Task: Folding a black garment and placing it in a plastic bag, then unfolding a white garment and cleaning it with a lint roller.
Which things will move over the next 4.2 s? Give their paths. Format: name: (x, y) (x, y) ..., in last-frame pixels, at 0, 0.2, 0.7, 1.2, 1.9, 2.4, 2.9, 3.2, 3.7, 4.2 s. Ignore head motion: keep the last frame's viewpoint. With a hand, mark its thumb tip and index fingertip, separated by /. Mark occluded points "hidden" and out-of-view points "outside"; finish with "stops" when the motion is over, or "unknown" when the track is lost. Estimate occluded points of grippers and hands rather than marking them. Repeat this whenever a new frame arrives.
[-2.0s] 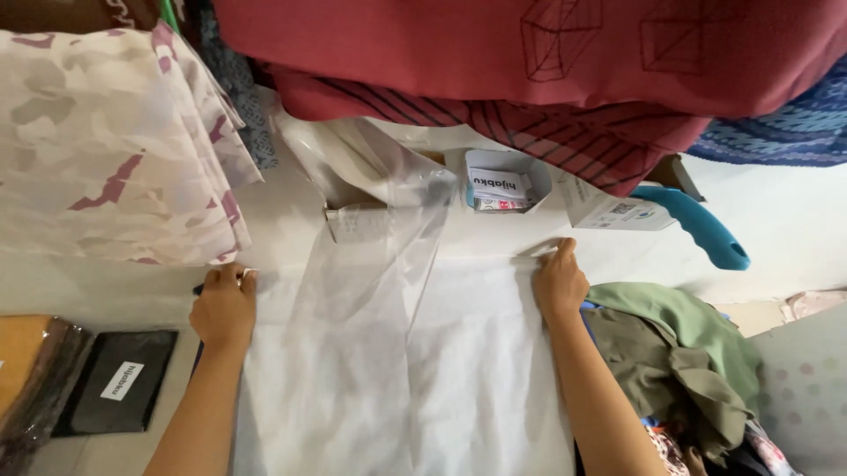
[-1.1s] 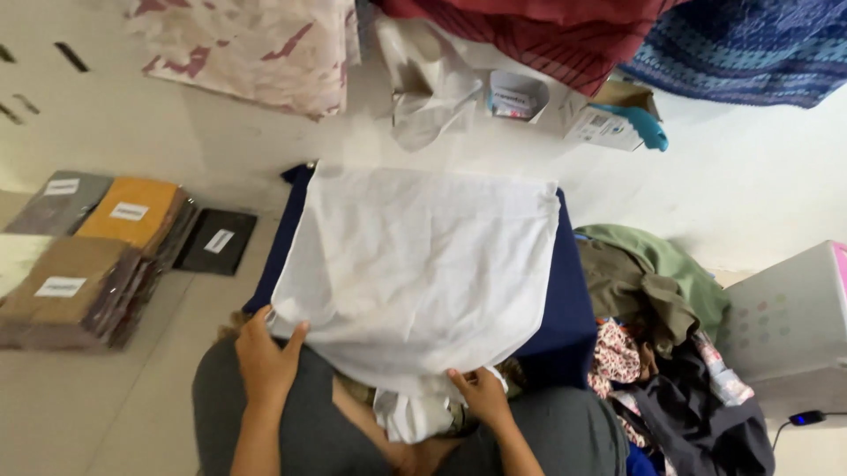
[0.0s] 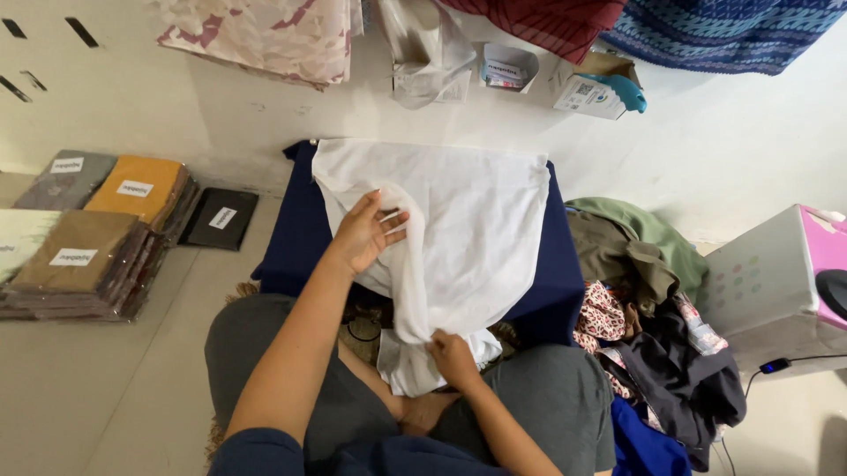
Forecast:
white garment: (437, 251) (434, 252) (435, 258) (438, 266) (429, 276) (442, 287) (434, 306) (415, 313) (399, 316) (391, 312)
left hand: (379, 193)/(385, 195) (311, 240)/(320, 238) (422, 319)/(400, 322) (309, 311)/(305, 302) (359, 356)/(354, 344) (284, 317)/(272, 300) (227, 327)/(217, 315) (265, 315)/(263, 314) (333, 337)/(329, 322) (244, 379)/(230, 390)
right hand: (426, 344)/(428, 342) (496, 313)/(487, 310) (519, 312)/(500, 309) (603, 322)/(585, 310) (479, 399)/(513, 332) (691, 364)/(693, 331) (650, 374)/(677, 404) outside (473, 430)/(446, 406) (468, 321)/(469, 325)

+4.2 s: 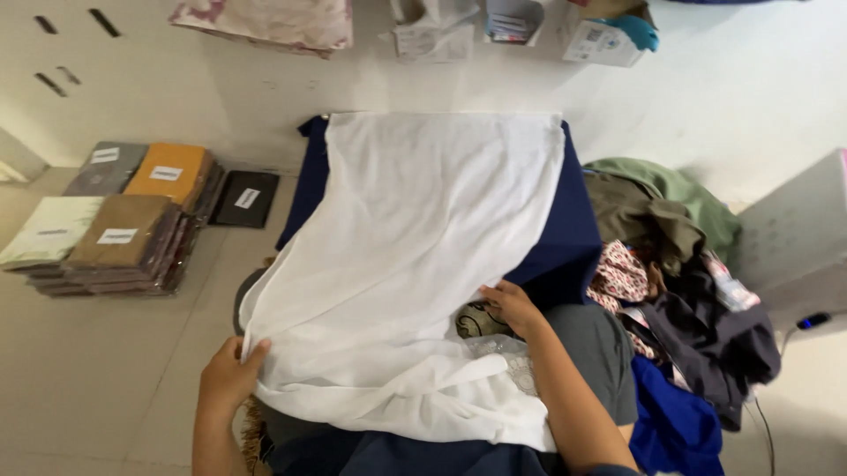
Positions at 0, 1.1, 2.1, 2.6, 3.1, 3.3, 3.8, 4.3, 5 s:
white garment: (404, 278) (406, 271) (401, 270) (399, 268) (400, 269) (403, 272) (399, 257) (393, 258) (406, 256)
left hand: (267, 341)/(256, 352) (272, 268)/(276, 273) (271, 274)/(273, 285) stops
right hand: (481, 286)/(481, 289) (498, 299)/(493, 298) (507, 298)/(501, 293) (504, 285)/(510, 291) (539, 287)/(537, 292) (541, 288)/(541, 306) (526, 286)/(530, 295) (486, 290)/(492, 281) (549, 292)/(572, 284)

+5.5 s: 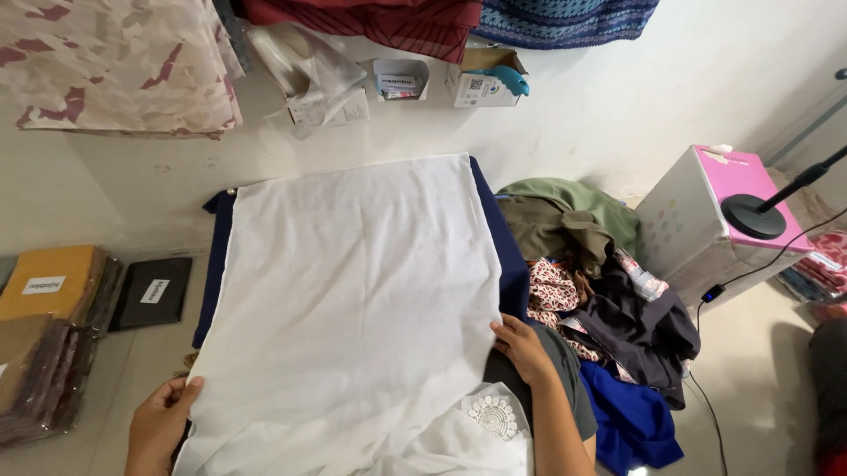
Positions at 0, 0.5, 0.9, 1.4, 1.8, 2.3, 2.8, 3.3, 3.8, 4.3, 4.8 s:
white garment: (347, 324) (355, 323) (373, 316) (369, 305) (374, 292) (373, 265) (368, 258) stops
left hand: (199, 378)/(202, 392) (197, 369)/(200, 382) (216, 386)/(218, 406) (242, 347)/(227, 337) (296, 290)/(285, 264) (298, 235)/(290, 218) (303, 238)/(295, 223) (252, 201)/(243, 220) (235, 192)/(232, 188) (249, 205)/(228, 201) (250, 202)/(247, 187)
right hand: (493, 323)/(489, 314) (526, 305)/(524, 312) (552, 307)/(543, 311) (493, 293)/(498, 279) (422, 271)/(420, 240) (390, 244)/(383, 220) (445, 173)/(457, 160) stops

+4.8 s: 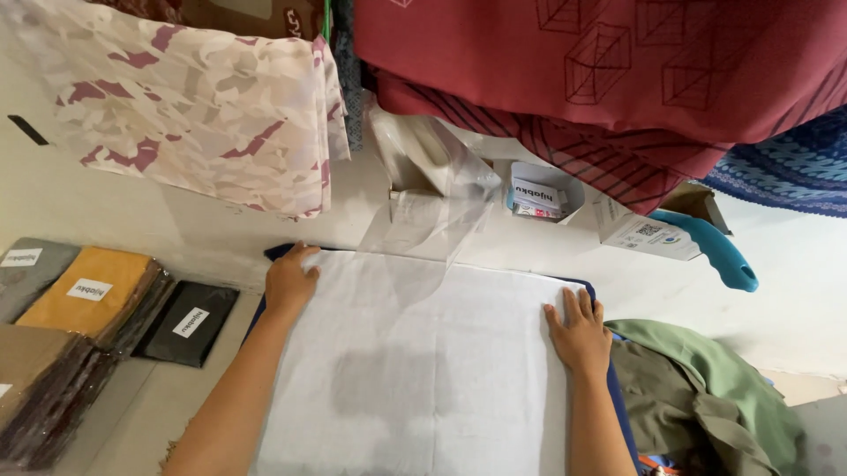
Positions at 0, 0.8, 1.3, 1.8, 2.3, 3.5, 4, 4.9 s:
white garment: (423, 377) (420, 379) (422, 374) (421, 381) (429, 414) (430, 442) (437, 400) (438, 428)
left hand: (314, 269)/(317, 250) (340, 298)/(328, 269) (384, 301)/(378, 272) (345, 291)/(337, 263) (309, 377)/(303, 336) (265, 414)/(256, 386) (350, 290)/(334, 271) (312, 287)/(301, 265)
right hand: (548, 302)/(566, 291) (557, 302)/(583, 293) (434, 312)/(440, 283) (535, 312)/(561, 290) (587, 405)/(601, 373) (600, 464)/(607, 429) (558, 316)/(571, 298) (761, 274)/(734, 273)

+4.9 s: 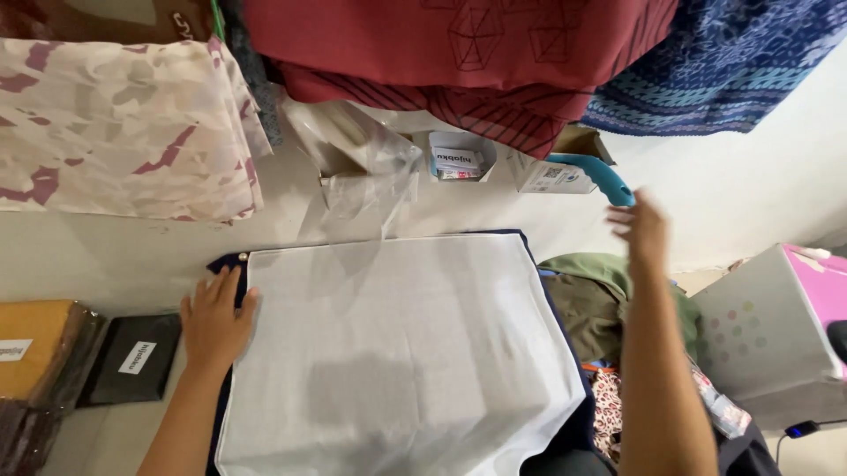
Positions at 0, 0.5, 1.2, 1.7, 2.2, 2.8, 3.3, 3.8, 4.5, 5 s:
blue-handled lint roller: (598, 172) (589, 150) (257, 360) (396, 433) (290, 268) (440, 400) (356, 275) (451, 369) (482, 412) (429, 249)
left hand: (252, 289)/(236, 271) (245, 384)/(228, 358) (200, 403)/(210, 382) (269, 388)/(264, 357) (282, 387)/(261, 355) (283, 387)/(263, 353) (280, 391)/(260, 357) (282, 387)/(262, 354) (277, 385)/(256, 358) (275, 385)/(254, 358)
right hand: (639, 194)/(622, 197) (609, 176)/(616, 162) (289, 377)/(274, 353) (434, 475)/(422, 434) (305, 290)/(304, 267) (468, 447)/(465, 406) (369, 304)/(369, 279) (470, 420)/(473, 385) (507, 474)/(511, 428) (439, 275)/(444, 255)

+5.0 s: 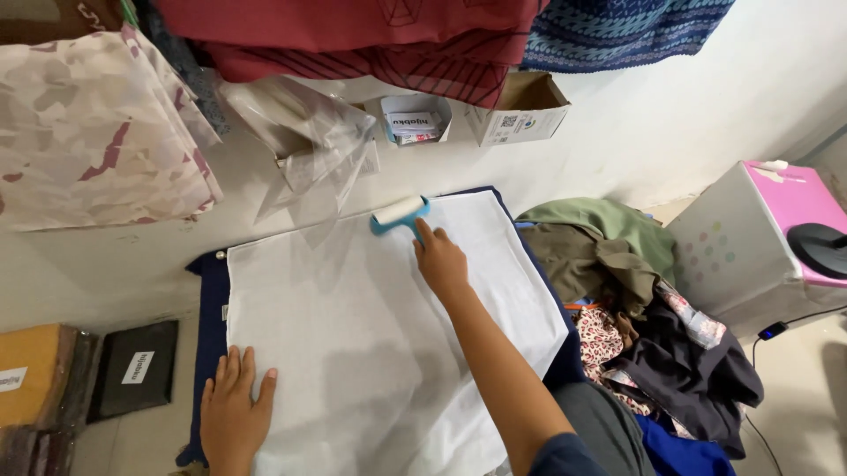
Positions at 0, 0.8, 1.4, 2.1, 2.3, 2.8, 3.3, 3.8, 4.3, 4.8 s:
white garment: (390, 346) (390, 346) (390, 346) (390, 346) (390, 346) (390, 346) (390, 346) (390, 346) (402, 402) (403, 409)
blue-handled lint roller: (404, 219) (469, 244) (541, 350) (487, 214) (534, 283) (569, 183) (535, 102) (548, 108) stops
left hand: (272, 372)/(249, 350) (269, 373)/(245, 351) (267, 374)/(243, 353) (266, 369)/(241, 352) (268, 369)/(243, 353) (268, 372)/(246, 349) (266, 371)/(243, 350) (200, 430)/(209, 444) (270, 449)/outside (238, 465)/(245, 471)
right hand: (417, 243)/(419, 223) (486, 273)/(488, 249) (565, 400)/(568, 361) (504, 232)/(505, 212) (555, 317)/(558, 286) (611, 232)/(616, 203) (550, 106)/(559, 89) (586, 323)/(582, 333) (540, 366)/(531, 357) (558, 386)/(550, 380)

